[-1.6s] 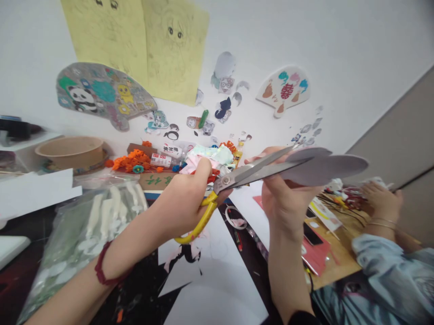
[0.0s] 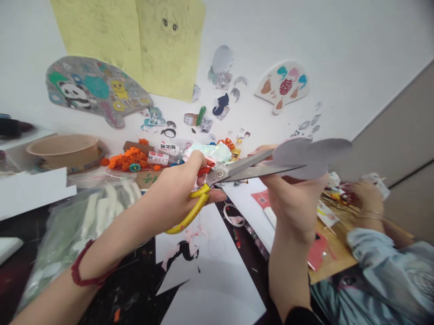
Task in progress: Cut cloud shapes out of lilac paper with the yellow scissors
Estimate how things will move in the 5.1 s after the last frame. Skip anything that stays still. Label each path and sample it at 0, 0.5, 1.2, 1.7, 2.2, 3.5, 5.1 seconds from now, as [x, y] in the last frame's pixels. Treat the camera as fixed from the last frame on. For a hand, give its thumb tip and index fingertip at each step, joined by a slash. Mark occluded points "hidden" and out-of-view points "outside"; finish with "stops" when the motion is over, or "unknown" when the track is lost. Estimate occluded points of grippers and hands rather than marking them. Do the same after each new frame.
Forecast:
scissors with yellow and red handles: [220, 173] [221, 177] [222, 178] [222, 178] [222, 179] [223, 184] [197, 149]
lilac paper cloud cutout: [311, 157] [318, 163] [320, 167] [320, 169] [321, 171] [320, 171] [288, 157]
left hand: [217, 189]/[202, 176] [221, 190]/[200, 182] [222, 191]/[199, 184] [221, 190]/[199, 186] [217, 188]/[198, 183] [216, 194]/[202, 187] [203, 161]/[189, 166]
right hand: [255, 167]/[269, 154] [254, 170]/[263, 162] [254, 172]/[269, 164] [255, 170]/[269, 164] [256, 171]/[268, 164] [255, 177]/[268, 167] [249, 182]/[256, 179]

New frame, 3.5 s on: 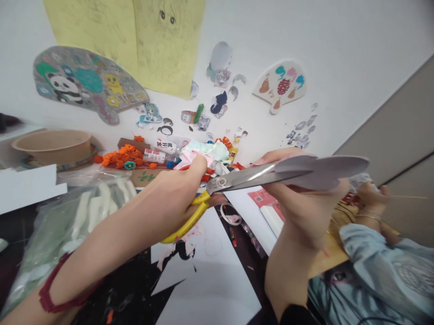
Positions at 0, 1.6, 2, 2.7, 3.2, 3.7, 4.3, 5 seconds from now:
scissors with yellow and red handles: [220, 183] [195, 147] [182, 143] [195, 149] [192, 146] [206, 156] [209, 160] [213, 165]
lilac paper cloud cutout: [319, 171] [287, 156] [227, 173] [247, 161] [233, 169] [223, 183] [225, 175] [226, 186]
left hand: [214, 193]/[199, 186] [200, 160]/[185, 164] [209, 172]/[182, 161] [220, 171]/[190, 160] [210, 175]/[183, 160] [211, 173]/[190, 165] [214, 183]/[189, 166] [218, 187]/[194, 170]
right hand: [253, 176]/[267, 166] [247, 181]/[254, 178] [209, 194]/[211, 197] [222, 170]/[227, 181] [233, 162]/[229, 170] [214, 182]/[220, 188] [215, 176]/[215, 177] [222, 165]/[224, 165]

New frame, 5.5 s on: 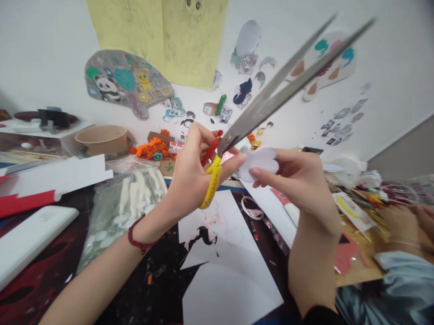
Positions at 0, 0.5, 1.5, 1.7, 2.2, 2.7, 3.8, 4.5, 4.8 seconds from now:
scissors with yellow and red handles: [229, 139] [242, 153] [220, 132] [222, 133] [229, 142] [229, 140] [232, 150] [231, 151] [238, 158]
lilac paper cloud cutout: [258, 164] [254, 169] [247, 155] [248, 154] [258, 159] [277, 154] [259, 167] [253, 176] [247, 186]
left hand: [246, 160]/[213, 150] [247, 182]/[224, 161] [241, 158]/[210, 147] [241, 160]/[212, 148] [248, 158]/[220, 154] [253, 168]/[218, 153] [256, 181]/[224, 161] [244, 172]/[218, 157] [242, 175]/[221, 160]
right hand: [248, 175]/[253, 174] [251, 176]/[256, 176] [233, 174]/[241, 185] [237, 173]/[242, 180] [237, 176]/[248, 178] [245, 162]/[256, 166] [253, 166]/[258, 172] unknown

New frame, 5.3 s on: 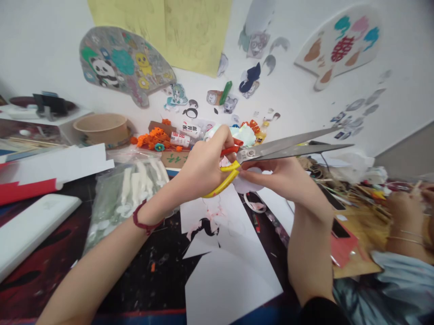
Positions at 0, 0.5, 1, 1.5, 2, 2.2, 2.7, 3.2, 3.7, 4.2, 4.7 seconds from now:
scissors with yellow and red handles: [248, 153] [233, 122] [262, 151] [268, 153] [268, 153] [269, 153] [270, 154] [264, 152] [266, 153] stops
lilac paper cloud cutout: [248, 181] [263, 154] [314, 152] [302, 162] [301, 163] [301, 163] [303, 163] [304, 163] [307, 161] stops
left hand: [236, 168]/[228, 153] [244, 145]/[222, 130] [260, 169]/[239, 153] [270, 172]/[244, 159] [277, 174]/[245, 162] [279, 173]/[246, 164] [274, 173]/[244, 166] [263, 172]/[238, 160] [261, 172]/[239, 163] [262, 171]/[239, 164] [263, 173]/[241, 168]
right hand: [241, 173]/[236, 167] [272, 139]/[275, 143] [321, 139]/[328, 142] [317, 141]/[321, 143] [319, 139]/[319, 139] [319, 139]/[318, 140] [323, 139]/[321, 143] [329, 139]/[335, 133] [334, 135]/[344, 126] [332, 134]/[340, 126] [338, 133]/[340, 125]

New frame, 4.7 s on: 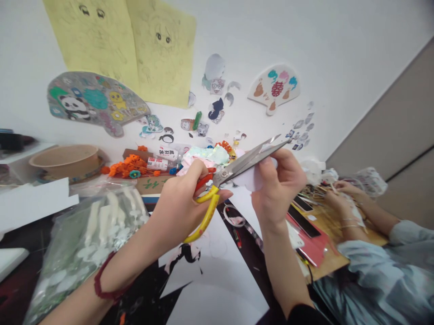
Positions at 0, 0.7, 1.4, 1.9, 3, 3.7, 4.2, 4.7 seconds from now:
scissors with yellow and red handles: [224, 174] [226, 176] [227, 177] [219, 171] [194, 158] [201, 161] [198, 160] [206, 168]
lilac paper cloud cutout: [249, 177] [250, 177] [249, 175] [250, 169] [209, 195] [206, 199] [215, 186] [225, 179]
left hand: [224, 191]/[202, 189] [225, 192]/[204, 192] [226, 192]/[205, 194] [227, 186]/[203, 186] [215, 178]/[179, 167] [208, 177]/[185, 171] [210, 185]/[186, 170] [216, 188]/[185, 164]
right hand: [261, 157]/[261, 151] [264, 157]/[262, 155] [264, 157]/[263, 155] [264, 155]/[264, 154] [206, 183]/[206, 183] [206, 185]/[206, 188] [219, 172]/[223, 174] [239, 164]/[242, 166]

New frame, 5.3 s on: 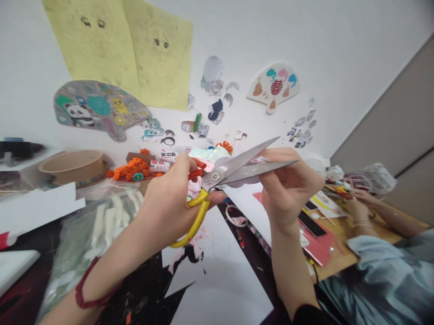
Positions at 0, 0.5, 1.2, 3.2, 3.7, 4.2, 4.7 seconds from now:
scissors with yellow and red handles: [215, 177] [215, 179] [217, 180] [188, 155] [199, 160] [200, 161] [217, 172]
lilac paper cloud cutout: [236, 169] [232, 165] [232, 167] [230, 179] [209, 192] [205, 200] [232, 180]
left hand: [222, 189]/[196, 176] [221, 191]/[195, 180] [217, 191]/[198, 183] [195, 167]/[177, 171] [212, 179]/[188, 174] [209, 180]/[185, 172] [221, 191]/[194, 176]
right hand: [258, 163]/[259, 166] [254, 163]/[254, 167] [256, 164]/[256, 165] [241, 168]/[241, 169] [214, 185]/[216, 187] [208, 186]/[207, 188] [240, 162]/[241, 162]

